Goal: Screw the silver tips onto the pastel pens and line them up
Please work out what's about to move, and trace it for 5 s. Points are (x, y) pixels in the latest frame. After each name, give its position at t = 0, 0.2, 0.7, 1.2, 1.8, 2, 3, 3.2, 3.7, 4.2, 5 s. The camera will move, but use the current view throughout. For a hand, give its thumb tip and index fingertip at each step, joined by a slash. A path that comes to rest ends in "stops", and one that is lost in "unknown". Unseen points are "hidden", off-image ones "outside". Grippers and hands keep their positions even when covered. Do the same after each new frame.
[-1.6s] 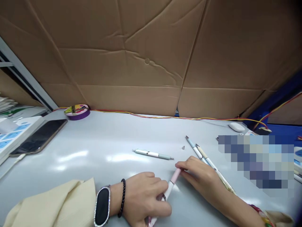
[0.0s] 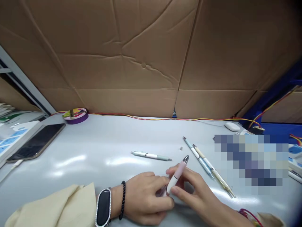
pink and white pen: (173, 181) (178, 171) (195, 154) (193, 154) stops
green and white pen: (151, 156) (151, 156) (151, 156) (152, 156) (156, 159) (159, 165) (161, 172) (162, 170) (167, 180) (174, 199) (172, 194)
silver pen tip: (181, 148) (181, 148) (181, 148) (181, 148) (184, 154) (183, 160) (182, 172) (184, 169) hidden hidden (186, 169)
silver pen tip: (186, 159) (197, 150) (184, 136) (184, 140) stops
left hand: (165, 210)/(167, 206) (164, 202)/(172, 197) (160, 189)/(168, 188) (156, 175)/(162, 174) (153, 159)/(151, 163) (156, 165)/(154, 169) (160, 172)/(157, 175) (158, 170)/(157, 173) (162, 217)/(172, 199) outside/(163, 220) (166, 219)/(159, 220)
right hand: (171, 186)/(167, 180) (182, 169)/(175, 168) (191, 153)/(188, 142) (192, 155)/(191, 154) (186, 155)/(183, 153) (186, 162)/(183, 161) (184, 168)/(187, 181) (183, 171)/(177, 165) (183, 156)/(196, 179) (179, 162)/(188, 183) (193, 150)/(190, 173)

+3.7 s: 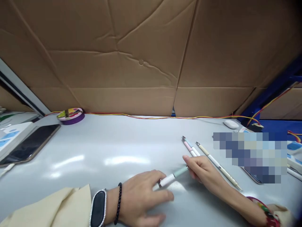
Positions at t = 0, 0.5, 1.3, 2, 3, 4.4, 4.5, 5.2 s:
pink and white pen: (193, 153) (193, 153) (193, 153) (193, 153) (169, 158) (142, 185) stops
green and white pen: (167, 181) (174, 200) (172, 196) (166, 191) (164, 152) (137, 178) stops
blue and white pen: (197, 152) (197, 152) (197, 152) (197, 152) (167, 163) (144, 195) stops
pale yellow and white pen: (218, 166) (218, 166) (218, 166) (218, 166) (170, 166) (136, 222) (137, 226) outside
silver pen tip: hidden hidden (186, 169) (181, 173) hidden (160, 178) stops
silver pen tip: (198, 144) (198, 144) (198, 144) (198, 144) hidden hidden outside outside
left hand: (162, 219)/(173, 200) outside/(163, 222) (167, 221)/(159, 223) (163, 226)/(153, 212) (165, 169)/(166, 151) (156, 226)/(159, 225) (156, 224)/(160, 224) outside/(161, 224)
right hand: (183, 156)/(196, 179) (179, 163)/(189, 184) (194, 150)/(190, 173) (202, 142)/(196, 142) (175, 144)/(174, 137) unknown

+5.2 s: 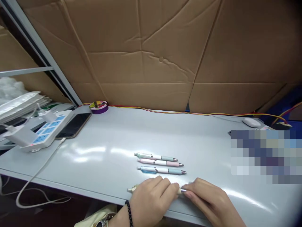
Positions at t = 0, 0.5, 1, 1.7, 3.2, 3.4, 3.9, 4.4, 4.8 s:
pale yellow and white pen: (158, 190) (157, 188) (156, 187) (156, 188) (155, 186) (155, 186) (155, 186) (155, 185) (155, 183)
silver pen tip: (184, 190) (182, 189) (181, 187) (182, 188) (200, 169) (199, 168) (196, 169) stops
left hand: (177, 192)/(177, 191) (175, 190)/(177, 188) (170, 187)/(173, 188) (171, 187)/(175, 187) (161, 182)/(175, 181) (160, 183)/(176, 181) (164, 182)/(175, 180) (172, 184)/(174, 181) (171, 182)/(173, 185)
right hand: (186, 191)/(189, 203) (184, 188)/(188, 199) (184, 186)/(184, 195) (184, 189)/(181, 193) (202, 173)/(201, 172) (202, 173)/(200, 171) (197, 172)/(193, 165) (192, 188)/(184, 186) (191, 176)/(186, 167)

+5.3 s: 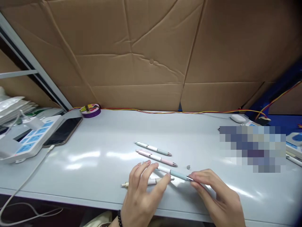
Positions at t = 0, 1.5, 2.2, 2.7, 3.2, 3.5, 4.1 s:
blue and white pen: (169, 172) hidden (157, 178) (157, 185) stops
pale yellow and white pen: (148, 182) (149, 166) (149, 161) stops
silver pen tip: (190, 179) hidden (178, 187) (181, 185) stops
left hand: (161, 181)/(169, 176) (147, 172)/(152, 176) (164, 182)/(170, 182) (166, 185)/(172, 183) (167, 186)/(173, 182) stops

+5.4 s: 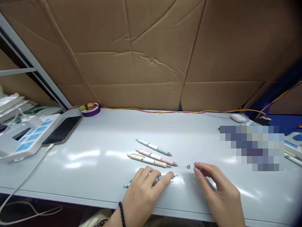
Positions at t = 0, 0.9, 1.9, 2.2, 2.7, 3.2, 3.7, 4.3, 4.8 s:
pink and white pen: (157, 158) (157, 158) (157, 158) (157, 158) (157, 158) (157, 158) (157, 158) (163, 156) (157, 191)
blue and white pen: (151, 180) (146, 170) stops
silver pen tip: (176, 164) (176, 164) (176, 164) (176, 164) (176, 164) (176, 164) (180, 164) (186, 165) (179, 188)
left hand: (161, 179)/(172, 173) (159, 180)/(161, 189) (160, 185)/(167, 187) (156, 186)/(166, 189) (154, 183)/(160, 193) (154, 183)/(159, 196) (154, 182)/(161, 195) (157, 189)/(161, 198) (167, 192)/(174, 190)
right hand: (197, 172)/(194, 169) (194, 168)/(191, 159) (192, 172)/(187, 166) (192, 172)/(188, 166) (193, 172)/(187, 166) (191, 172)/(186, 166) (178, 166)/(172, 162) (190, 167)/(184, 163) (180, 184)/(178, 193)

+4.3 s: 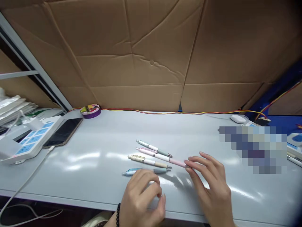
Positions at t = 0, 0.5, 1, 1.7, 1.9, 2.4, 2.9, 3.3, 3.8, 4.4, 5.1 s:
pink and white pen: (163, 158) (158, 192) (157, 189) (153, 192) (153, 192) (151, 185) (151, 187) (151, 187) (151, 187) (151, 186) (145, 178)
silver pen tip: (187, 166) (179, 189) (181, 187) (178, 190) (179, 191) (176, 186) (176, 185) (179, 186) (179, 186) (207, 168) (198, 168)
left hand: (158, 190)/(162, 200) (168, 194)/(174, 192) (168, 194)/(175, 190) (169, 194)/(172, 194) (169, 193)/(172, 190) (166, 190)/(173, 184) (164, 190)/(173, 184) (169, 189)/(171, 186) (163, 188)/(174, 185) (159, 186)/(167, 184) (162, 179)/(166, 180)
right hand: (190, 169)/(185, 165) (180, 185)/(179, 194) (180, 191)/(177, 183) (180, 190)/(178, 186) (184, 192)/(179, 191) (181, 188)/(176, 185) (183, 189)/(179, 193) (179, 187)/(175, 186) (182, 189)/(179, 189) (209, 173)/(206, 170) (206, 170)/(201, 165)

